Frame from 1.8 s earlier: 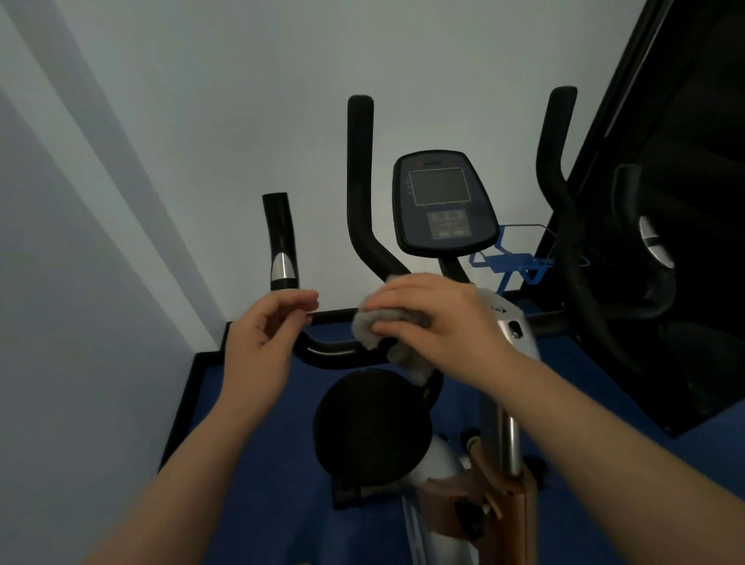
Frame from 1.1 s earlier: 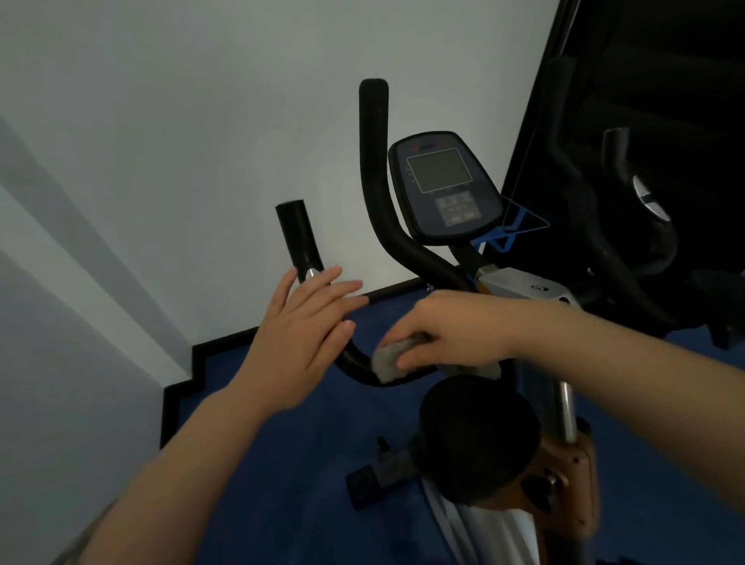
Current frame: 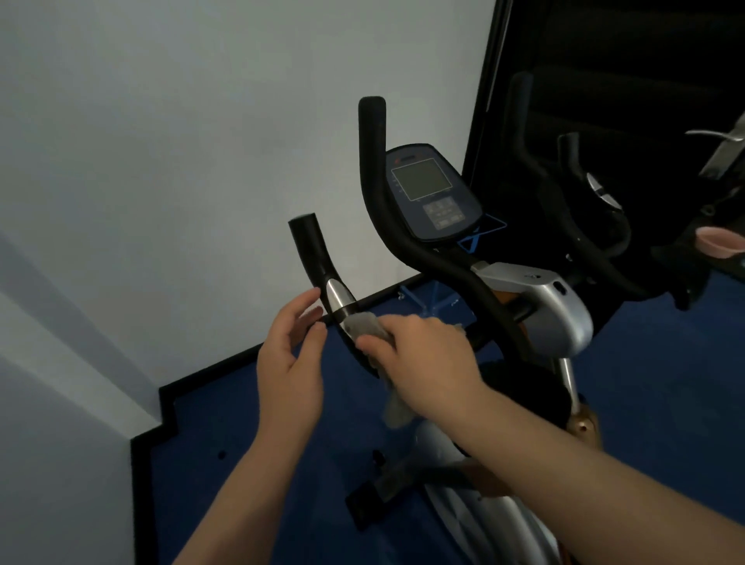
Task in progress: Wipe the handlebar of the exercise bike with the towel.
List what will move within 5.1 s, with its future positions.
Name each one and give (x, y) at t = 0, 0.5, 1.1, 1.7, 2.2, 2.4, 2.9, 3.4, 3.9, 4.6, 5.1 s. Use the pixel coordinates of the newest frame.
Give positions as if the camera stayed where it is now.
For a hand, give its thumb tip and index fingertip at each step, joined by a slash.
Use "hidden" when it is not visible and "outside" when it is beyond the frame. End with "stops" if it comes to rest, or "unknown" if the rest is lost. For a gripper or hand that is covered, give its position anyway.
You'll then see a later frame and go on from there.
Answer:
gray towel: (371, 334) (388, 359) (322, 263) (317, 267) (302, 222) (325, 259) (333, 278) (311, 257) (327, 285) (381, 343) (407, 359)
left hand: (318, 324)/(323, 289) (312, 319)/(325, 290) (316, 316)/(318, 289) (299, 318)/(305, 290) (311, 309)/(313, 282) (305, 310)/(310, 284) (297, 304)/(296, 280) (307, 301)/(308, 277) (312, 312)/(316, 287) (328, 332)/(325, 296) (331, 346)/(324, 301)
right hand: (353, 332)/(370, 344) (359, 317)/(375, 348) (317, 223)/(295, 225) (301, 227)/(307, 177) (299, 211)/(302, 177) (312, 258)/(313, 222) (321, 236)/(309, 250) (296, 230)/(298, 197) (312, 262)/(312, 256) (363, 346)/(354, 333) (385, 332)/(405, 369)

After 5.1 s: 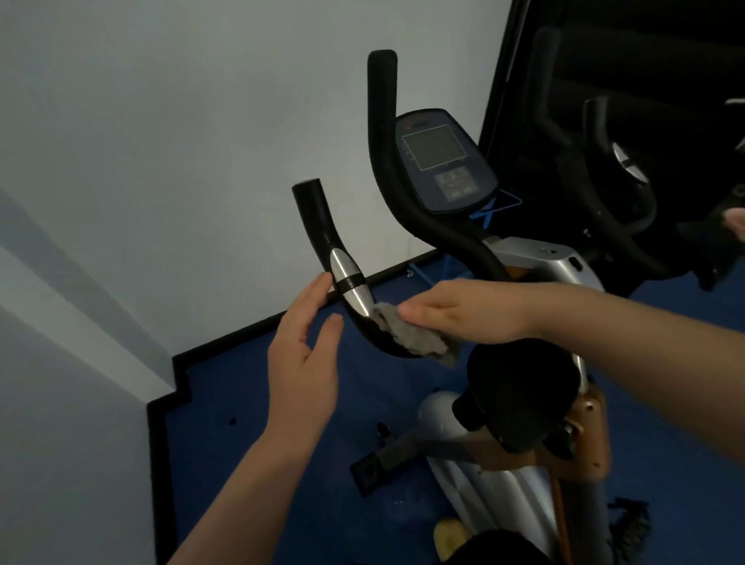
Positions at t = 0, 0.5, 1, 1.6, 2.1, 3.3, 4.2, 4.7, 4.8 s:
gray towel: (411, 332) (417, 363) (509, 247) (465, 238) (465, 245) (395, 107) (385, 130) (375, 92) (369, 133)
left hand: (333, 317)/(327, 271) (387, 318)/(392, 283) (392, 301)/(404, 292) (425, 257)/(427, 257) (419, 256)/(419, 259) (325, 154)/(322, 169) stops
right hand: (389, 303)/(409, 342) (382, 342)/(392, 342) (504, 212)/(489, 189) (453, 237)/(450, 199) (454, 244)/(448, 218) (393, 100)/(389, 90) (369, 81)/(363, 79) (369, 84)/(369, 59) (371, 120)/(372, 89)

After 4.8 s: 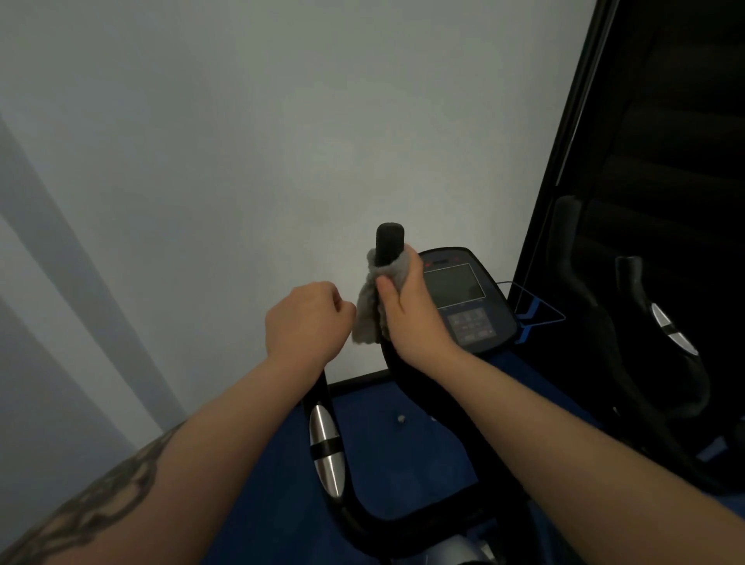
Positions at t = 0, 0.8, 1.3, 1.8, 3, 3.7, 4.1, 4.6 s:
gray towel: (377, 285) (391, 255) (415, 326) (385, 307) (447, 388) (421, 515) (403, 523) (374, 529)
left hand: (336, 295)/(332, 308) (336, 296)/(332, 309) (337, 296)/(333, 308) (337, 295)/(333, 307) (345, 289)/(348, 301) (342, 424)/(370, 416) (346, 472)/(348, 435) (336, 500)/(324, 444)
right hand: (378, 277)/(385, 246) (382, 254)/(390, 227) (401, 293)/(391, 310) (385, 294)/(397, 295) (450, 410)/(434, 384) (427, 526)/(418, 508) (419, 558)/(380, 509) (365, 538)/(374, 524)

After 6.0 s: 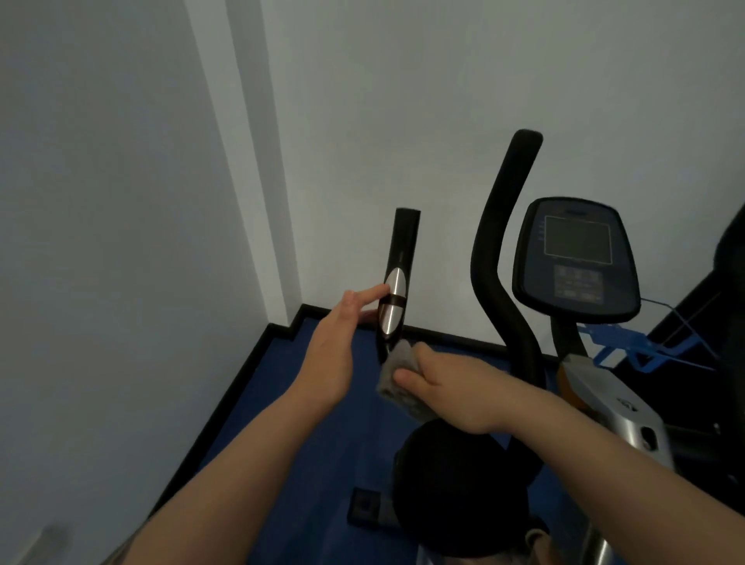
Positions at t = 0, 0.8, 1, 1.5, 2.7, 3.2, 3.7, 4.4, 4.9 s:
gray towel: (400, 377) (387, 290) (391, 263) (408, 244) (398, 228) (408, 325) (403, 373) (436, 386) (425, 355)
left hand: (350, 292)/(391, 285) (356, 274)/(377, 258) (364, 255)/(388, 242) (387, 223)/(406, 210) (389, 300)/(388, 265) (378, 308)/(392, 287) (380, 309)/(377, 275) (394, 320)/(414, 287) (401, 336)/(417, 294)
right hand: (390, 369)/(409, 377) (395, 269)/(388, 279) (398, 239)/(401, 248) (392, 237)/(396, 232) (392, 226)/(398, 225) (391, 294)/(383, 297) (377, 352)/(394, 371) (426, 413)/(435, 389) (423, 359)/(424, 362)

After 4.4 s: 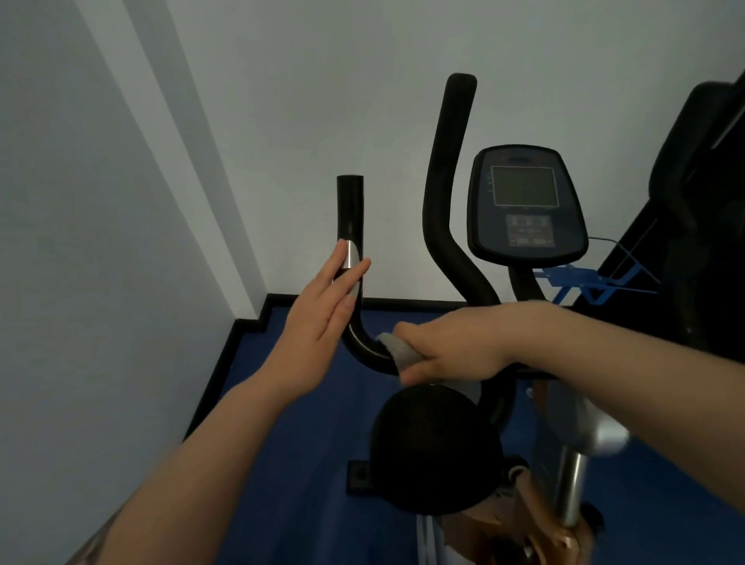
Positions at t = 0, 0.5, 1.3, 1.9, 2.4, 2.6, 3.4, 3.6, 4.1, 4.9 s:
gray towel: (404, 354) (387, 325) (457, 406) (459, 435) (456, 416) (459, 433) (455, 406) (453, 393) (422, 436) (476, 431)
left hand: (351, 294)/(367, 257) (361, 310)/(371, 264) (417, 393)/(451, 378) (417, 356)/(461, 392) (393, 344)/(450, 371) (382, 348)/(443, 372) (386, 348)/(443, 373) (386, 347)/(442, 372) (379, 364)/(442, 378) (412, 365)/(443, 387)
right hand: (397, 382)/(404, 357) (385, 329)/(388, 332) (452, 426)/(474, 387) (427, 472)/(439, 451) (430, 426)/(448, 410) (427, 460)/(444, 419) (440, 436)/(446, 415) (445, 412)/(457, 395) (405, 439)/(409, 410) (466, 422)/(483, 407)

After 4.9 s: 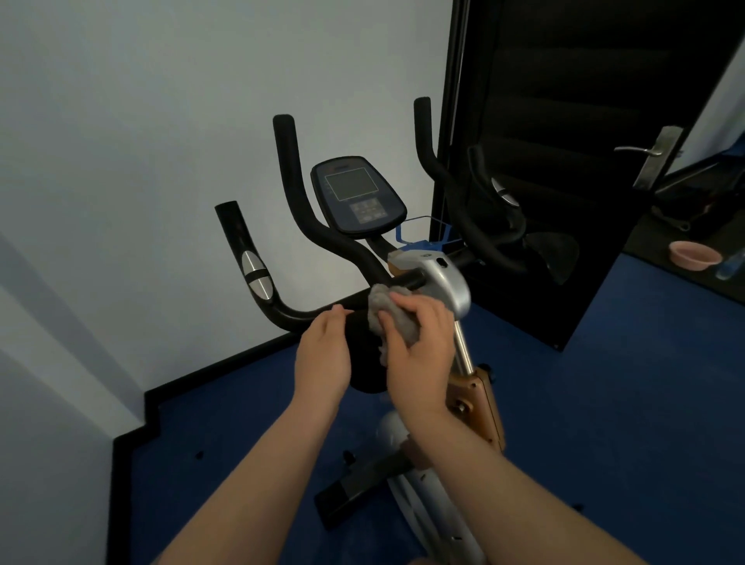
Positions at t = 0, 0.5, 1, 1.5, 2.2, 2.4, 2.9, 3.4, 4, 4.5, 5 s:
gray towel: (390, 315) (404, 368) (401, 339) (402, 324) (399, 268) (405, 267) (406, 289) (398, 281) (408, 297) (412, 308) (394, 278)
left hand: (335, 307)/(361, 313) (334, 314)/(359, 311) (332, 315)/(356, 312) (336, 314)/(361, 312) (331, 268)/(335, 278) (329, 269)/(332, 279) (327, 274)/(328, 285) (326, 274)/(327, 286) (328, 275)/(326, 290) stops
right hand: (382, 314)/(387, 298) (420, 341)/(418, 335) (395, 327)/(398, 316) (401, 292)/(393, 288) (397, 266)/(401, 249) (399, 260)/(400, 260) (397, 265)/(391, 274) (404, 267)/(398, 260) (399, 310)/(401, 294) (392, 309)/(401, 300) (383, 275)/(389, 268)

